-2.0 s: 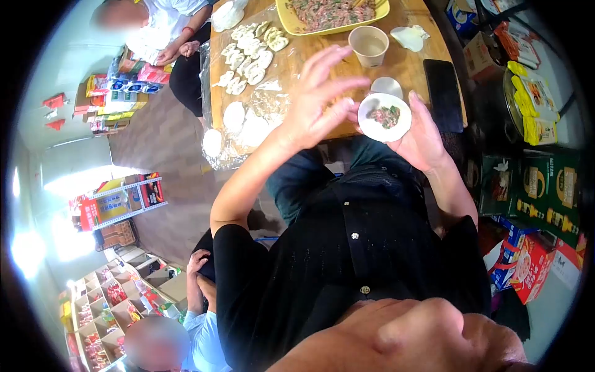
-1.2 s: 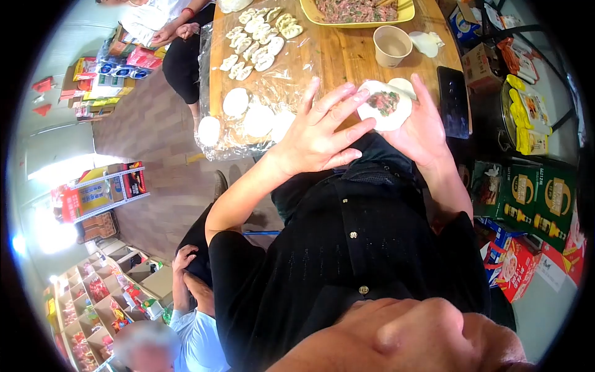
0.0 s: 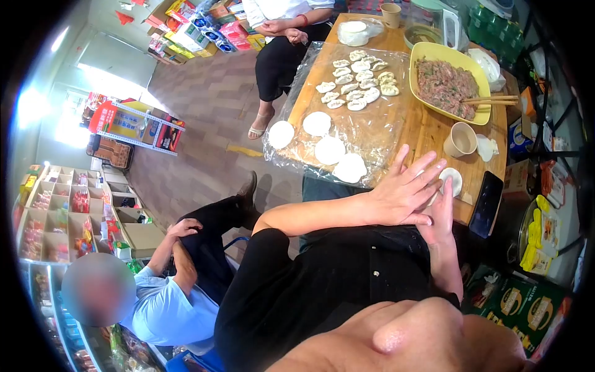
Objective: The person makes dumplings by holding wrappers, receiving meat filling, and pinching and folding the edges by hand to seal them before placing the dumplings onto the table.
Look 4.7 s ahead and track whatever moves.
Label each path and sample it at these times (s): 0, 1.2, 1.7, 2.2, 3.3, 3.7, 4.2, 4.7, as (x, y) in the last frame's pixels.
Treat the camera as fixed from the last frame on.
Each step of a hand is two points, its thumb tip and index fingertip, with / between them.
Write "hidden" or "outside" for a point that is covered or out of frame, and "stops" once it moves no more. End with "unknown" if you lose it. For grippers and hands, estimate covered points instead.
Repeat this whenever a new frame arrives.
dumpling (white wrapper with meat filling): (437, 193) (460, 206) (447, 204) (446, 205) (406, 196) (390, 198) (364, 212) (374, 215)
left hand: (430, 223)/(439, 184) (456, 146)/(460, 138) (442, 140)/(463, 131) (433, 156)/(451, 143) (383, 216)/(399, 232) (371, 221)/(384, 235) (355, 208)/(360, 181) (366, 212)/(370, 180)
right hand: (449, 177)/(416, 165) (486, 201)/(462, 182) (474, 194)/(446, 179) (477, 195)/(446, 178) (437, 172)/(398, 173) (425, 170)/(381, 174) (374, 207)/(358, 186) (363, 229)/(353, 194)

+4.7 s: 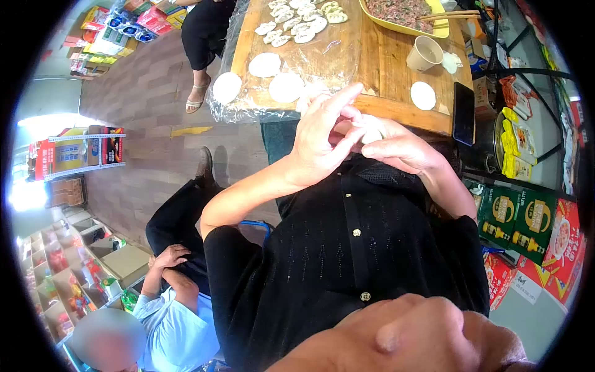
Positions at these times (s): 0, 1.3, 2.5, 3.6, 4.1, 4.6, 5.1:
dumpling (white wrapper with meat filling): (370, 131) (352, 111) (339, 108) (352, 102) (341, 115) (333, 101) (346, 105)
left hand: (358, 132)/(359, 87) (348, 114)/(325, 68) (347, 107)/(324, 66) (339, 115)/(312, 74) (337, 120)/(341, 95) (319, 103)/(327, 90) (340, 103)/(341, 92)
right hand: (364, 149)/(336, 116) (362, 122)/(355, 101) (353, 110)/(350, 100) (372, 100)/(372, 95) (354, 116)/(353, 107) (355, 110)/(356, 83) (367, 109)/(369, 80)

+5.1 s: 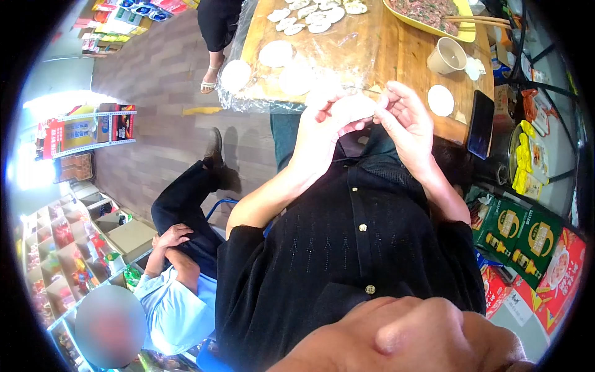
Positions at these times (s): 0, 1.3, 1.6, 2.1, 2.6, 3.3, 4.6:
dumpling (white wrapper with meat filling): (355, 109) (359, 115) (356, 117) (361, 120) (357, 123) (357, 124) (344, 125)
left hand: (349, 107)/(352, 94) (365, 117)/(363, 109) (365, 121)/(364, 111) (361, 119)/(360, 111) (352, 117)/(352, 109) (351, 121)/(350, 111) (341, 124)/(340, 116)
right hand: (377, 115)/(383, 84) (369, 126)/(380, 96) (372, 120)/(386, 90) (366, 124)/(380, 94) (365, 125)/(378, 95) (365, 125)/(378, 93) (355, 122)/(352, 103)

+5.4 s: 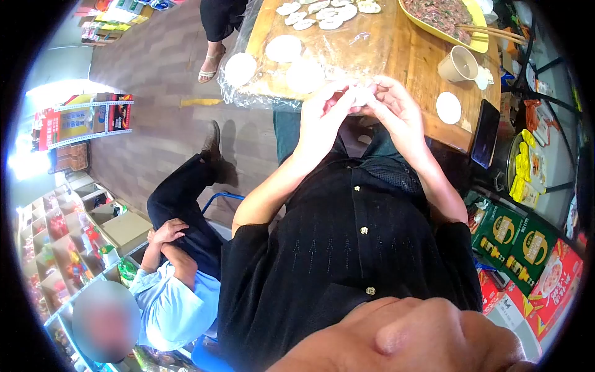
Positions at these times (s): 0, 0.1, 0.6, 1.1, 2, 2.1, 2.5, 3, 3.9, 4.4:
dumpling (white wrapper with meat filling): (361, 97) (362, 97) (371, 95) (375, 97) (372, 79) (370, 62) (374, 20) stops
left hand: (350, 97)/(354, 82) (353, 98)/(356, 82) (371, 99)/(373, 85) (375, 104)/(380, 93) (369, 82)/(377, 65) (372, 64)/(377, 54) (377, 19)/(378, 14) (377, 23)/(377, 15) (384, 21)/(386, 14) (377, 20)/(379, 14)
right hand: (371, 103)/(371, 79) (373, 103)/(372, 82) (383, 102)/(383, 92) (387, 102)/(387, 90) (392, 81)/(394, 68) (401, 78)/(403, 67) (408, 89)/(407, 78) (405, 90)/(403, 80) stops

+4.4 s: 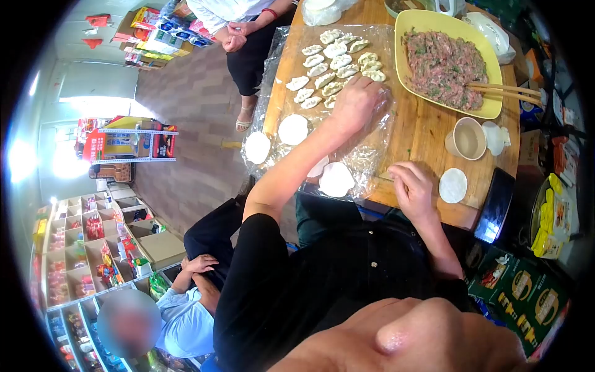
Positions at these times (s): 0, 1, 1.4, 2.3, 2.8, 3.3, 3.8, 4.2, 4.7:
round white dumpling wrapper: (336, 179) (336, 179) (334, 178) (307, 230) (321, 223) (318, 259) (350, 234) (356, 236) (355, 227)
pair of wooden chopsticks: (504, 91) (504, 91) (504, 91) (504, 91) (504, 91) (504, 91) (504, 91) (504, 85) (480, 59)
left hand: (378, 96)/(380, 88) (304, 207)/(302, 207) (289, 219)/(296, 218) (275, 230)/(312, 201) (304, 230)/(320, 222) (297, 268)/(330, 231) (346, 243)/(366, 227) (354, 247)/(373, 228) (351, 233)/(371, 218)
right hand: (396, 176)/(393, 168) (395, 176)/(389, 172) (338, 179)/(344, 166) (295, 227)/(299, 222) (308, 226)/(309, 216) (307, 271)/(300, 261) (509, 151)/(520, 128) (496, 71)/(491, 68) (478, 45)/(477, 36)

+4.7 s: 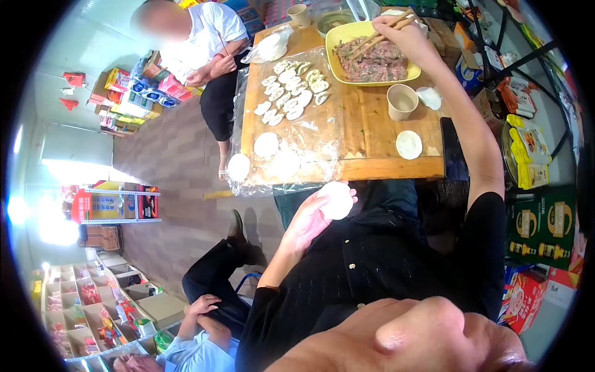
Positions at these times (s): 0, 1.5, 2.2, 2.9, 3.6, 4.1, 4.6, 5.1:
round white dumpling wrapper: (336, 200) (331, 196) (332, 196) (335, 196) (345, 141) (339, 160) (327, 169) (330, 177)
pair of wooden chopsticks: (381, 36) (378, 44) (380, 48) (382, 52) (412, 110) (404, 121) (380, 137) (383, 132)
dollop of meat filling: hidden hidden hidden (354, 72) (345, 135) (344, 157) (327, 166) (332, 175)
left hand: (331, 194)/(345, 184) (325, 193)/(340, 181) (323, 194)/(341, 181) (326, 194)/(346, 183) (313, 120)/(356, 123) (311, 138)/(353, 142) (300, 142)/(347, 147) (302, 144)/(358, 161)
right hand: (377, 28)/(377, 23) (371, 38)/(371, 39) (379, 37)/(376, 38) (375, 44)/(374, 45) (432, 91)/(418, 86) (424, 103)/(410, 85) (415, 129)/(395, 88) (409, 121)/(391, 83)

